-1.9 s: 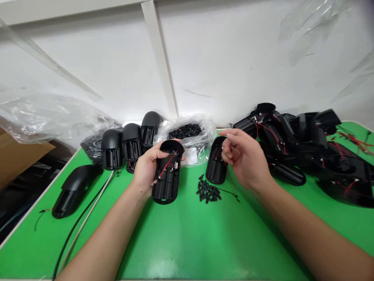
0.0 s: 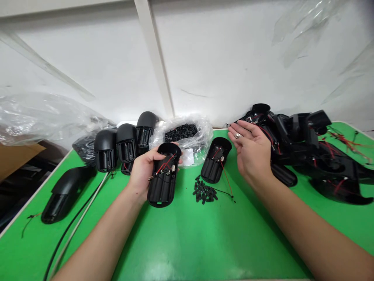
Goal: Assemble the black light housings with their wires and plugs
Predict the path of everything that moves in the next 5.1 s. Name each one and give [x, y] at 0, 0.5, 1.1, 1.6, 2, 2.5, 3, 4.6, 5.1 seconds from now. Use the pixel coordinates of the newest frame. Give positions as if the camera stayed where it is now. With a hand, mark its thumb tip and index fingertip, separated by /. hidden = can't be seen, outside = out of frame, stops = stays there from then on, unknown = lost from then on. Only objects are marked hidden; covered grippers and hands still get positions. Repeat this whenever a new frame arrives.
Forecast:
black light housing with wires: [164, 175] [163, 175] [165, 173] [166, 175] [163, 177] [153, 165] [139, 189] stops
black light housing with wires: [216, 160] [216, 160] [216, 160] [216, 160] [216, 160] [214, 159] [205, 153] [45, 177] [47, 176]
left hand: [166, 158]/[175, 145] [167, 157]/[175, 145] [167, 157]/[172, 148] [167, 156]/[174, 146] [160, 137]/[176, 144] [171, 162]/[154, 155] [206, 158]/[197, 148] [60, 186]/[42, 171] unknown
right hand: [235, 138]/[239, 124] [233, 129]/[240, 122] [346, 103]/[364, 91] [342, 122]/[342, 124] [271, 118]/[265, 115] [227, 140]/[220, 137] [227, 131]/[220, 126] [222, 136]/[228, 126] [223, 134]/[229, 128]

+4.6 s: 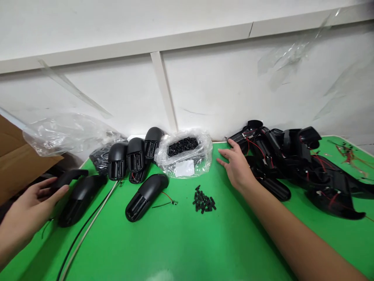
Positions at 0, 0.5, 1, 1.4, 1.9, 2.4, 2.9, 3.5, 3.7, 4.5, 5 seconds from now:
black light housing with wires: [66, 183] [71, 182] [80, 182] stops
black light housing with wires: [244, 137] [244, 137] [244, 137] [247, 132] [241, 119] [204, 131] [202, 156] [196, 169] [197, 169] [175, 165] [176, 166]
right hand: [220, 150]/[227, 139] [222, 147]/[228, 141] [221, 150]/[229, 139] [223, 151]/[229, 145] [224, 151]/[232, 142] [219, 144]/[215, 137] [207, 155]/[206, 137] [201, 171]/[195, 146] [203, 169]/[195, 145] [204, 186]/[195, 186] [199, 181]/[198, 183]

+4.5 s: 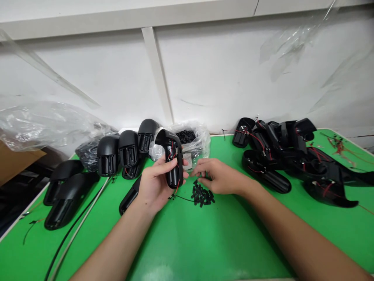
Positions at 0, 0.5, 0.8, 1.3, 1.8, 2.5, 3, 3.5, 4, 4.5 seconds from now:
black light housing with wires: [172, 158] [172, 159] [173, 162] [177, 164] [180, 165] [180, 165] [181, 166] [179, 168] [185, 172] [185, 176]
left hand: [182, 161]/[180, 156] [180, 157]/[181, 155] [182, 155]/[181, 159] [187, 157]/[184, 160] [190, 157]/[185, 160] [190, 158]/[185, 161] [192, 160]/[185, 162] [190, 160]/[187, 165] [202, 181]/[199, 165] [205, 184]/[201, 170]
right hand: [201, 180]/[192, 180] [197, 175]/[196, 177] [196, 157]/[191, 154] [193, 160]/[193, 156] [194, 164]/[194, 157] [189, 166]/[193, 160] [189, 169]/[194, 161] [189, 166]/[195, 160] [193, 168]/[188, 147] [190, 178]/[187, 150]

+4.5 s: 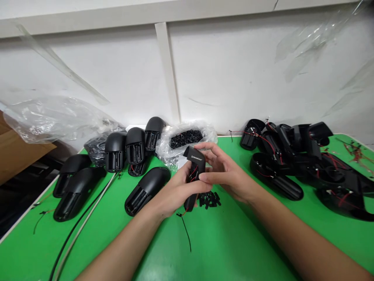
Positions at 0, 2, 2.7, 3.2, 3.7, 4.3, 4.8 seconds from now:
left hand: [213, 185]/[208, 171] [215, 185]/[207, 174] [218, 192]/[214, 174] [222, 191]/[218, 172] [220, 195]/[218, 174] [219, 197]/[218, 179] [220, 190]/[220, 174]
right hand: [199, 179]/[195, 150] [224, 166]/[225, 138] [198, 176]/[193, 152] [201, 175]/[194, 152] [199, 178]/[195, 153] [198, 178]/[196, 154] [202, 177]/[197, 151]

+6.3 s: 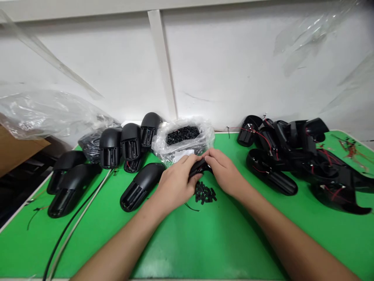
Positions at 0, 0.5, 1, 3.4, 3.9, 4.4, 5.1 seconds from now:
black light housing with wires: [198, 169] [198, 165] [198, 174] [105, 192] [100, 205] stops
black light housing with wires: [271, 173] [271, 173] [271, 173] [271, 173] [271, 174] [240, 156] [200, 151]
left hand: [199, 175]/[203, 162] [202, 170]/[197, 158] [208, 172]/[195, 163] [117, 178]/[105, 163] [240, 161]/[244, 163] [219, 137]/[220, 140] [197, 139]/[182, 132]
right hand: [206, 156]/[202, 162] [209, 147]/[201, 150] [212, 147]/[196, 141] [197, 159]/[194, 154] [199, 157]/[194, 154] [198, 157]/[198, 146] [210, 146]/[201, 137]

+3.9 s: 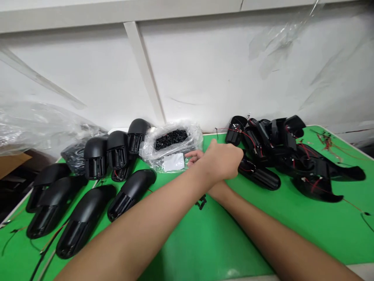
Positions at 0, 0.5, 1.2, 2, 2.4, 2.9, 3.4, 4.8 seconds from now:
black light housing with wires: [257, 172] [224, 158] [185, 156] [182, 156] [182, 156] [181, 157] [182, 157] [185, 158]
left hand: [227, 162]/[232, 163] [203, 141]/[205, 143] [181, 145]/[168, 138] [173, 145]/[175, 138] [172, 150]/[174, 137] [177, 152]/[177, 143] [185, 149]/[183, 141] unknown
right hand: [189, 161]/[184, 158] [186, 161]/[186, 150] [195, 150]/[187, 142] [193, 151]/[187, 142] [192, 152]/[186, 142] [192, 155]/[188, 143] [192, 155]/[188, 143] [193, 153]/[194, 154]

